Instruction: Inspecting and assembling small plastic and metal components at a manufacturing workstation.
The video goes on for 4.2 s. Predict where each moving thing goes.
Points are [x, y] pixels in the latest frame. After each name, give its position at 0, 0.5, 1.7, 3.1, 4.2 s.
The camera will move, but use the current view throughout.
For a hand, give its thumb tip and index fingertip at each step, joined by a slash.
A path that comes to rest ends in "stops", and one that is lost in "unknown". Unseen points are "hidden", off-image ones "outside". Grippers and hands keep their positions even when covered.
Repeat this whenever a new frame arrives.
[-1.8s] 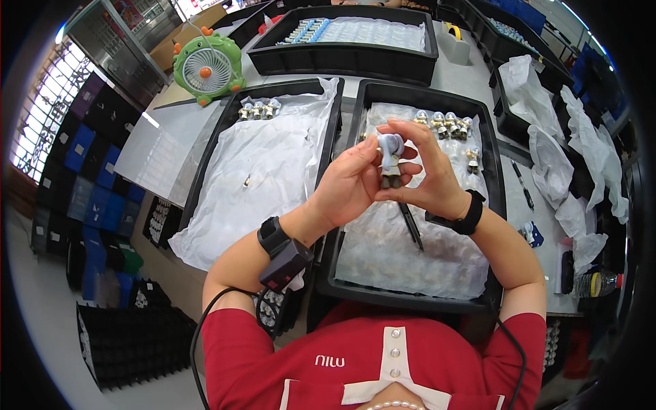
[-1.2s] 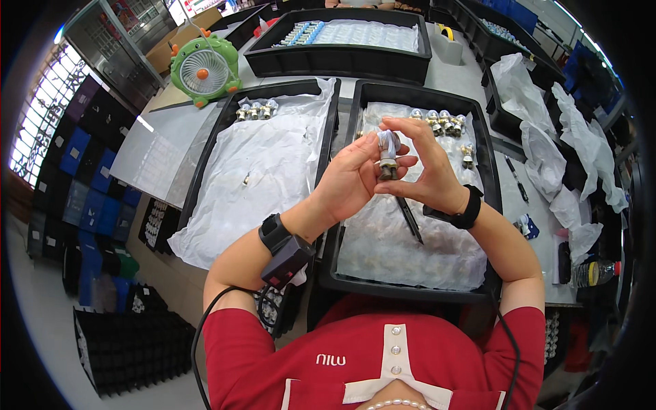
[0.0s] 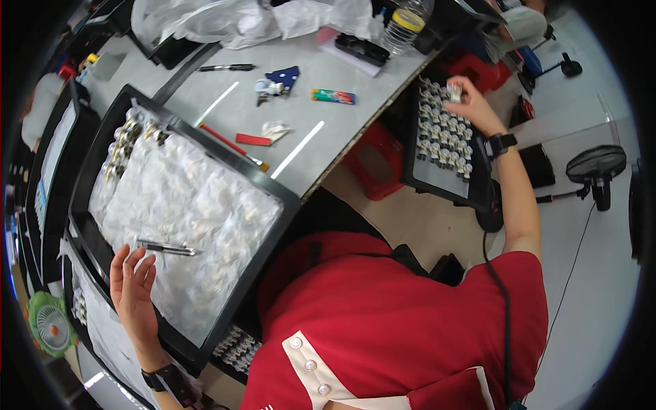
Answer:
blue-haired white and gold figurine: [454, 94] [417, 168] hidden hidden hidden
blue-haired white and gold figurine: [156, 133] [156, 133] [168, 117] [126, 235] [118, 221]
left hand: [125, 266]/[127, 244] [143, 266]/[141, 250] [170, 249]/[169, 234] [113, 256]/[114, 232] [114, 255]/[111, 231]
right hand: [448, 109]/[448, 83] [419, 181]/[416, 157] [169, 121]/[158, 112] [136, 256]/[95, 241] [128, 235]/[86, 227]

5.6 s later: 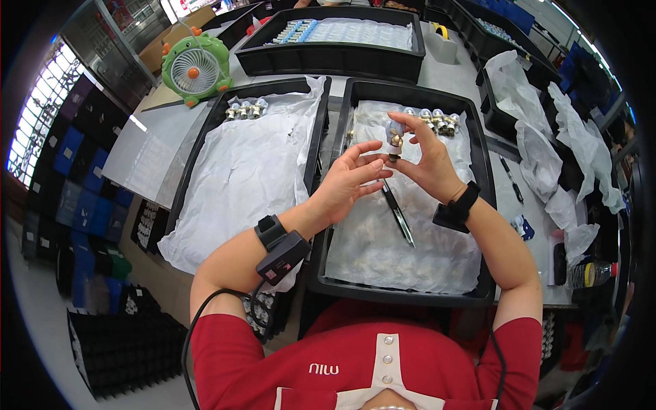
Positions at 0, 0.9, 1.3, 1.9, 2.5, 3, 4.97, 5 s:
blue-haired white and gold figurine: [395, 140] [386, 158] [385, 168] [386, 169] [385, 167] [385, 165] [385, 157] [385, 157]
left hand: [382, 160]/[380, 144] [377, 159]/[380, 148] [376, 157]/[383, 153] [374, 155]/[384, 155] [377, 156]/[381, 148] [377, 156]/[381, 140] [392, 174]/[382, 141] [391, 174]/[382, 142]
right hand: [392, 161]/[395, 115] [387, 184]/[383, 135] [389, 194]/[379, 143] [391, 193]/[380, 145] [388, 191]/[380, 143] [388, 185]/[383, 139] stops

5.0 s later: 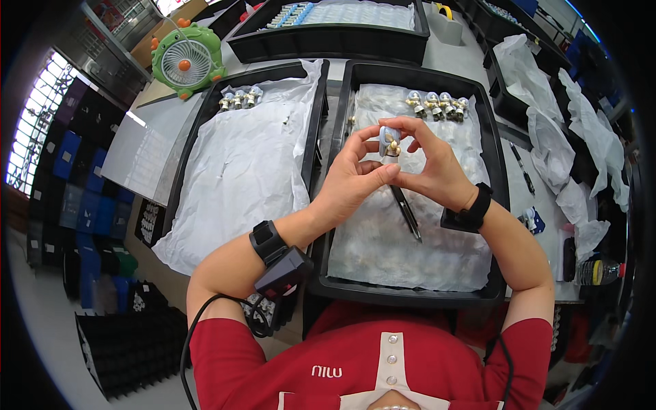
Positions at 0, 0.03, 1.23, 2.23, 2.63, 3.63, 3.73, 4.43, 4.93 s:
blue-haired white and gold figurine: [390, 147] [390, 147] [387, 150] [386, 148] [385, 159] [400, 153] [400, 151] [403, 143] [576, 219]
left hand: [397, 166]/[385, 129] [397, 166]/[385, 129] [392, 162]/[386, 137] [395, 161]/[380, 137] [365, 133]/[403, 140] [399, 177]/[384, 122] [399, 178]/[385, 122] [390, 178]/[381, 119] [372, 164]/[374, 126]
right hand: [391, 175]/[389, 124] [391, 175]/[389, 124] [389, 178]/[387, 126] [389, 177]/[385, 127] [393, 180]/[393, 124] [396, 172]/[397, 120] [399, 172]/[395, 121] [393, 174]/[400, 109] [558, 249]/[577, 179]

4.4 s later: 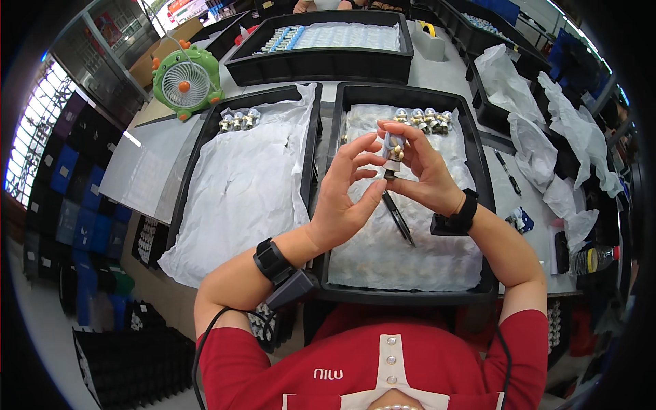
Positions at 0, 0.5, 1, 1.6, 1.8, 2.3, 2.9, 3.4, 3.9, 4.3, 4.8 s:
blue-haired white and gold figurine: [394, 155] [557, 206] [516, 356] [501, 343] hidden hidden hidden hidden hidden hidden hidden
blue-haired white and gold figurine: [402, 117] [402, 117] [402, 117] [402, 117] [402, 117] [405, 121] [384, 142] [378, 153] [377, 160] [372, 162] [370, 162]
left hand: [383, 187]/[374, 135] [367, 175]/[368, 141] [344, 162]/[346, 145] [345, 167]/[349, 154] [367, 181]/[374, 171] [388, 183]/[393, 175] [371, 157]/[364, 136] [368, 154]/[368, 140] [365, 155]/[353, 128] [384, 177]/[363, 133] [358, 147]/[371, 140]
right hand: [386, 184]/[389, 125] [544, 237]/[554, 170] [505, 363]/[519, 350] [495, 349]/[506, 337] [523, 347]/[529, 333] [417, 128]/[416, 112] [388, 148]/[380, 122] [382, 181]/[372, 125] [380, 187]/[371, 134] [379, 186]/[371, 141] [379, 184]/[374, 135]

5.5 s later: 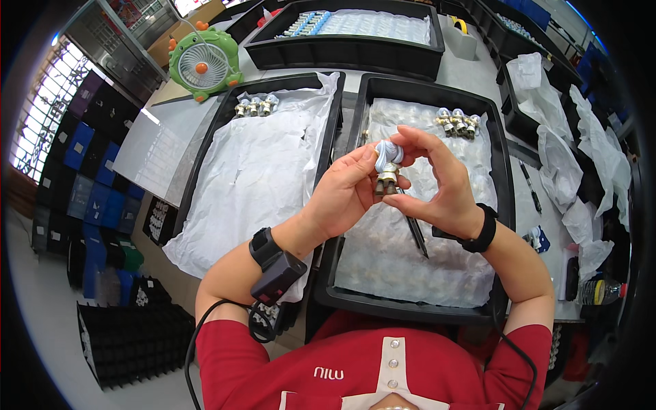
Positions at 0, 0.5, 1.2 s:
blue-haired white and gold figurine: [387, 168] [388, 158] [387, 150]
left hand: [372, 146]/[401, 142] [369, 145]/[384, 146] [369, 142]/[375, 130]
right hand: [393, 197]/[403, 129] [408, 170]/[406, 144] [413, 170]/[416, 149]

